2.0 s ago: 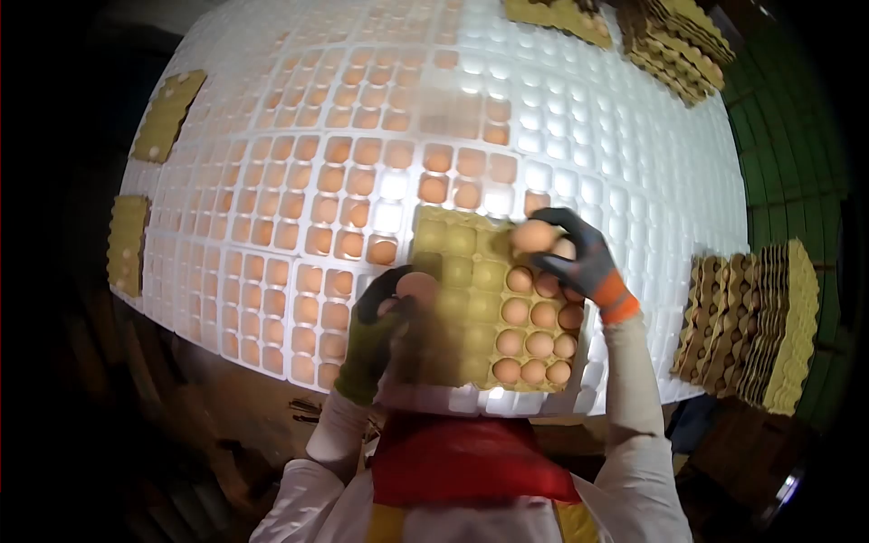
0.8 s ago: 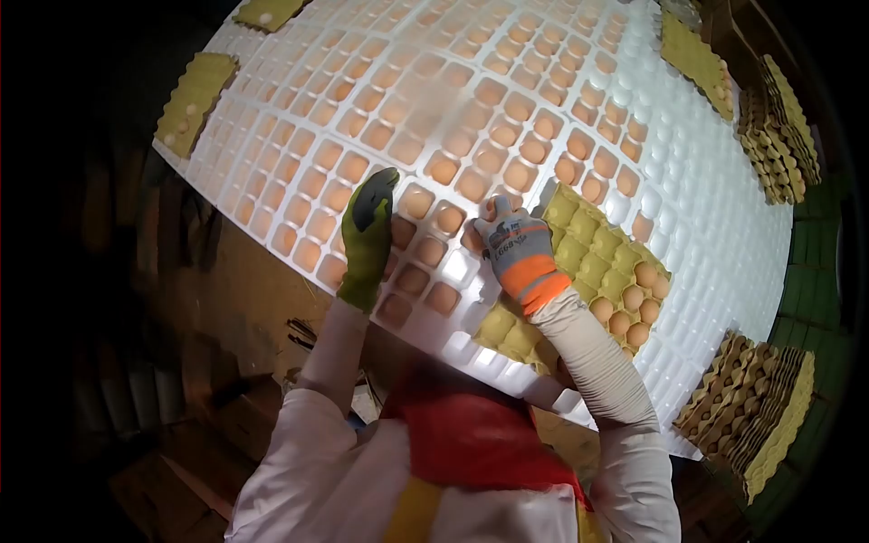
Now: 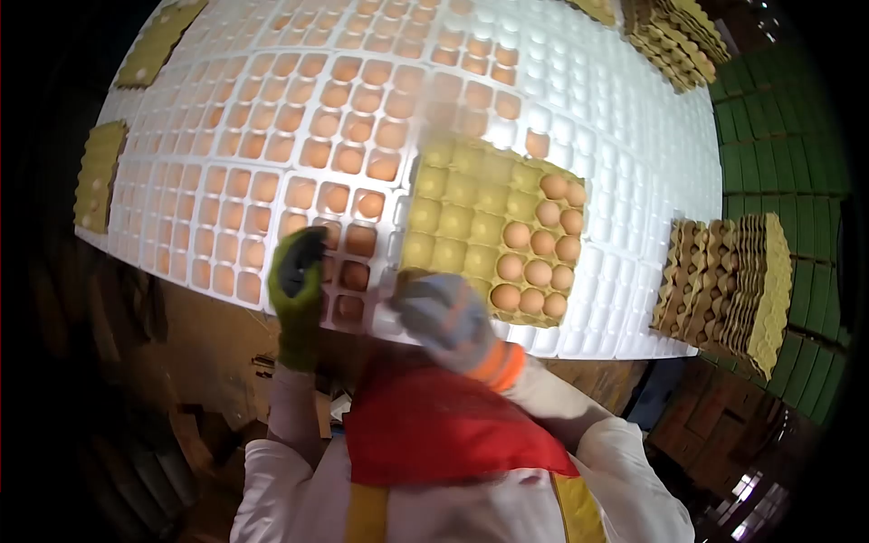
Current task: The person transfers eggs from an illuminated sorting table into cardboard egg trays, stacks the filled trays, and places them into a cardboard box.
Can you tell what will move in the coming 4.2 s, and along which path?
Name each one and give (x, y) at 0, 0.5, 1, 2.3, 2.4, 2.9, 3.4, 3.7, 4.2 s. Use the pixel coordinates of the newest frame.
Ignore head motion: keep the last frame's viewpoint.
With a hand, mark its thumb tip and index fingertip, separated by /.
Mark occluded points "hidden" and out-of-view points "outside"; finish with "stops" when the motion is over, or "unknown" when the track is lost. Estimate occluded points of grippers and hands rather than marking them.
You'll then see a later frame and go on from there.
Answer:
handful of brown eggs: (508, 282) (515, 291) (499, 266) (540, 73) (541, 73) (553, 81) (563, 89) stops
handful of brown eggs: (535, 288) (584, 301) (611, 276) (589, 88) (586, 94) stops
handful of brown eggs: (551, 200) (551, 200) (551, 200) (551, 200) (551, 200) (551, 200) (556, 201) (558, 191) (558, 222)
handful of brown eggs: (573, 208) (573, 208) (573, 208) (573, 208) (573, 208) (579, 202) (618, 223) (596, 227) (572, 241)
left hand: (315, 260)/(316, 237) (512, 310)/(511, 278) (512, 273)/(512, 248) (555, 91)/(554, 79) (560, 94)/(560, 83) (576, 110)/(587, 91) (564, 194)/(575, 182) (574, 187)/(576, 176) (583, 215)/(578, 198)
right hand: (414, 336)/(410, 307) (571, 314)/(589, 283) (613, 271)/(600, 252) (587, 83)/(592, 75) (584, 86)/(589, 81) (596, 192)/(599, 171) (614, 225)/(615, 198) (604, 230)/(598, 216) (576, 261)/(579, 235)

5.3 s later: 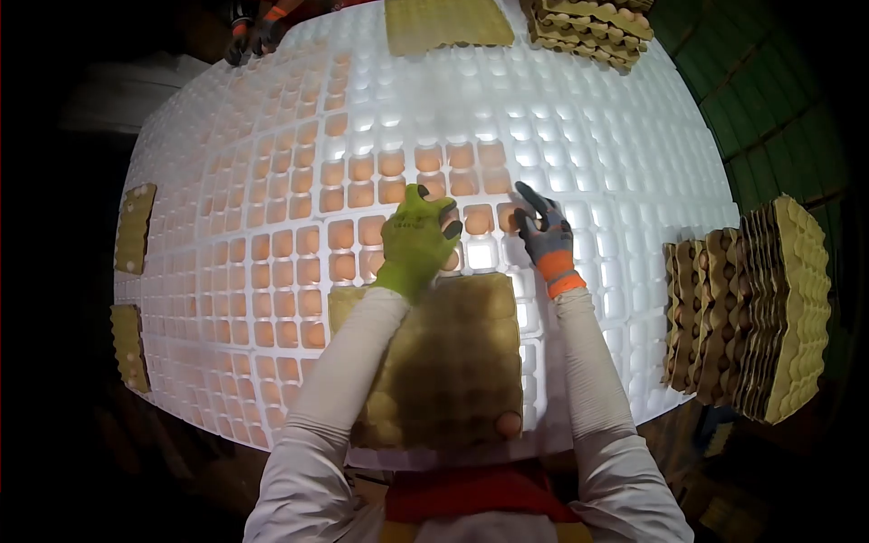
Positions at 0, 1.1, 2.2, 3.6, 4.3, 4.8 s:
yellow cardboard egg tray: (434, 361) (428, 364) (288, 426) (831, 355) (810, 335) (827, 353)
stack of empty egg trays: (763, 312) (763, 312) (763, 312) (790, 369) (779, 349) (790, 339)
brown egg: (508, 425) (507, 424) (408, 289) hidden hidden hidden
handful of brown eggs: (513, 217) (514, 241) hidden hidden hidden hidden
left hand: (456, 231)/(453, 208) (355, 378)/(325, 352) (279, 510)/(287, 510) (805, 368)/(824, 330) (791, 393)/(801, 330) (762, 314)/(758, 282)
right hand: (518, 211)/(522, 195) (515, 437)/(513, 414) (404, 282)/(398, 256) unknown

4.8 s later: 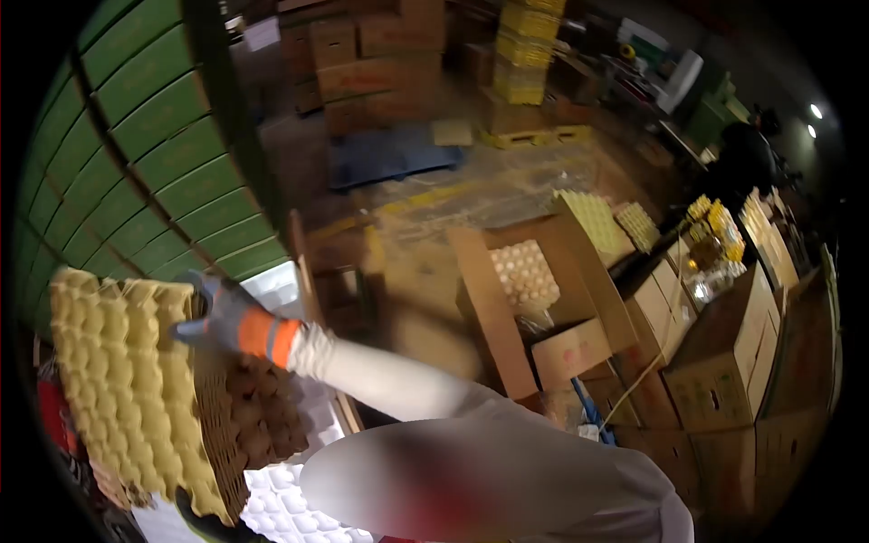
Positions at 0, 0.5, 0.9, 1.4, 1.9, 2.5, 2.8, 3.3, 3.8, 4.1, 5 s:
yellow cardboard egg tray: (125, 387) (443, 259) (609, 159) (597, 209) (598, 202) (606, 211) (596, 211) stops
stack of empty egg trays: (170, 396) (411, 291) (604, 167) (590, 217) (582, 207) (594, 217) (590, 216) (598, 222) stops
left hand: (179, 492)/(170, 475) (370, 348)/(323, 315) (582, 137)/(574, 117) (500, 236)/(496, 226) (488, 258)/(479, 242) (472, 297)/(466, 300) (454, 302)/(451, 307) (477, 282)/(469, 296) (467, 284)/(462, 298) (478, 282)/(476, 292) (483, 287)/(475, 290)
right hand: (182, 340)/(193, 272) (496, 323)/(484, 286) (615, 243)/(614, 232) (588, 232)/(590, 231) (583, 226)/(581, 227) (587, 237)/(592, 238) (575, 234)/(591, 248) (575, 222)/(589, 247) (563, 234)/(572, 240) (560, 243)/(566, 241) (574, 239)/(573, 235)

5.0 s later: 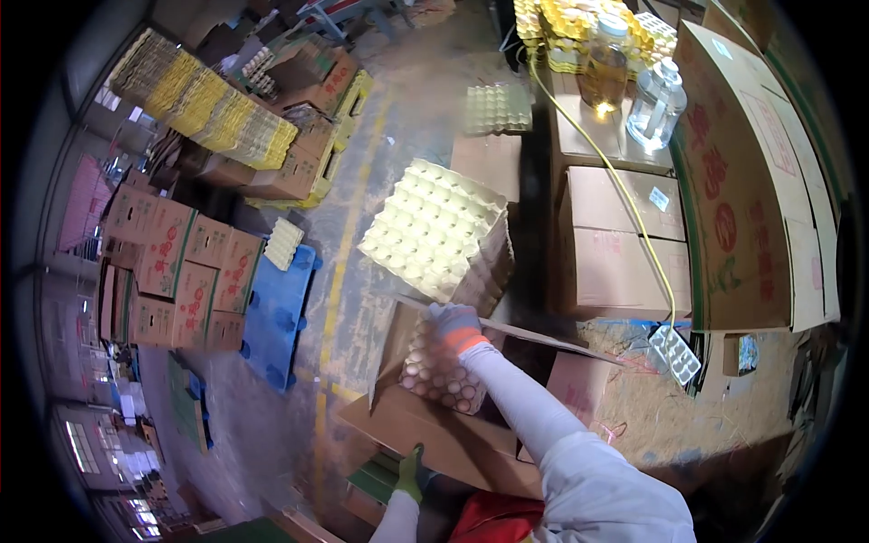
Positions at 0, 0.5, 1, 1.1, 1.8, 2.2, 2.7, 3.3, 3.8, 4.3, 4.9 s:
left hand: (424, 449)/(425, 444) (434, 465)/(438, 459) (469, 514)/(468, 509) (485, 525)/(482, 520) outside (513, 541)/(510, 538) (498, 518)/(492, 514) outside outside outside unknown
right hand: (438, 318)/(434, 310) (436, 332)/(435, 310) outside unknown

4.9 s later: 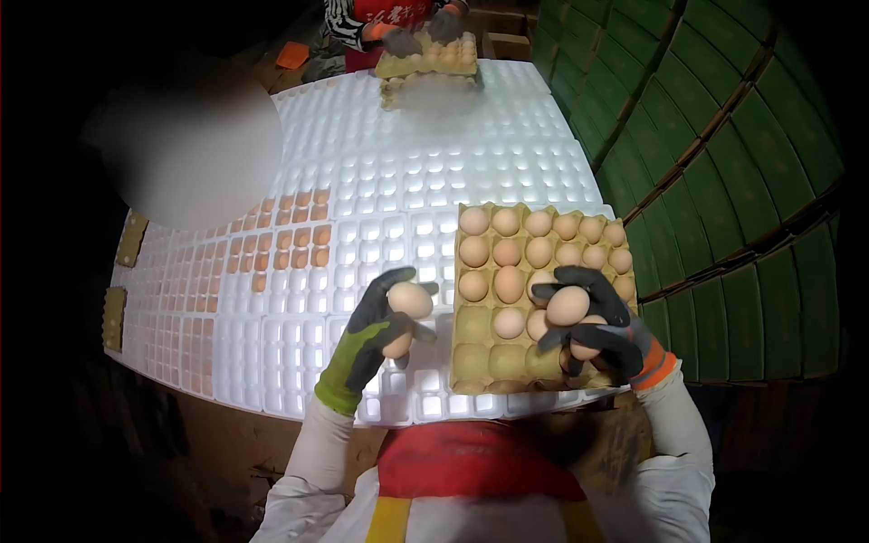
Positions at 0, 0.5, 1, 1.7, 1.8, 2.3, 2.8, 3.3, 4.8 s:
handful of brown eggs: (406, 315) (460, 288) (221, 287) (229, 300) hidden hidden hidden hidden hidden
handful of brown eggs: (574, 319) (501, 321) (246, 301) (265, 274) (260, 262) hidden hidden hidden hidden
handful of brown eggs: hidden hidden hidden hidden hidden (431, 251) (521, 279) (487, 238) (257, 306)
handful of brown eggs: hidden hidden hidden hidden hidden (472, 308) (575, 315) (554, 239) (273, 347)
left hand: (411, 315)/(419, 276) (450, 303)/(446, 265) (226, 290)/(218, 280) (239, 300)/(238, 285) (243, 302)/(241, 285) (309, 280)/(312, 255) (518, 306)/(516, 267) (480, 265)/(484, 232) (280, 307)/(296, 287)
right hand: (568, 337)/(551, 294) (523, 344)/(518, 305) (252, 314)/(253, 291) (269, 262)/(271, 253) (268, 261)/(269, 252) (298, 346)/(285, 322) (562, 339)/(572, 299) (548, 259)/(553, 234) (309, 342)/(314, 336)

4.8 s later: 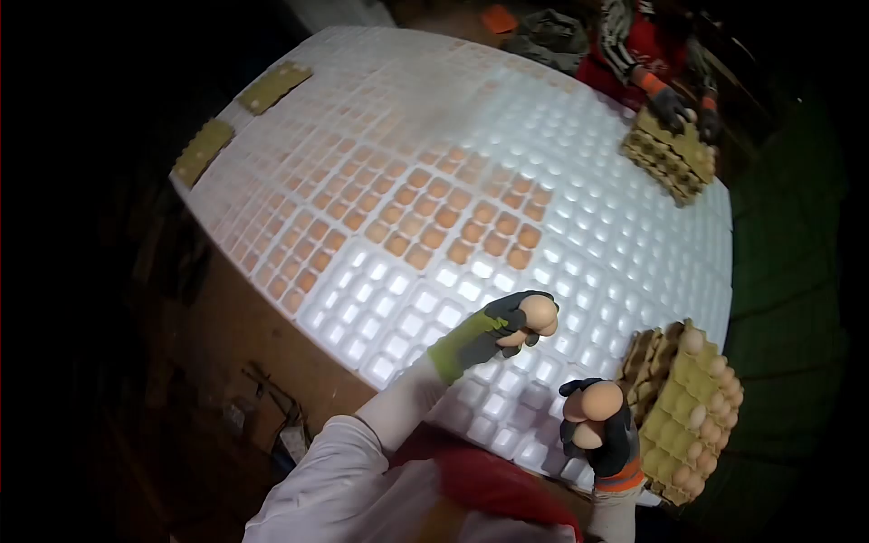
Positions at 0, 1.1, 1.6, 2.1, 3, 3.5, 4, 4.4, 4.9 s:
handful of brown eggs: (531, 320) (348, 259) hidden hidden hidden hidden hidden hidden hidden
handful of brown eggs: (593, 410) (373, 260) hidden hidden hidden hidden hidden hidden hidden
handful of brown eggs: hidden hidden (727, 447) (731, 473) (725, 468) (745, 439) (767, 408) (671, 387) (287, 325)
handful of brown eggs: hidden hidden (720, 486) (734, 491) (743, 481) (749, 479) (736, 480) (686, 501) (351, 329)
left hand: (534, 325)/(546, 307) (355, 283)/(359, 265) (505, 329)/(524, 308) (700, 472)/(717, 457) (690, 467)/(704, 453) (714, 443)/(720, 426) (759, 417)/(749, 417) (651, 391)/(660, 356) (306, 334)/(292, 317)
right hand: (608, 409)/(581, 389) (389, 271)/(387, 255) (649, 450)/(667, 431) (710, 498)/(735, 476) (722, 477)/(740, 456) (726, 483)/(744, 466) (733, 482)/(733, 461) (672, 503)/(686, 471) (360, 339)/(366, 314)

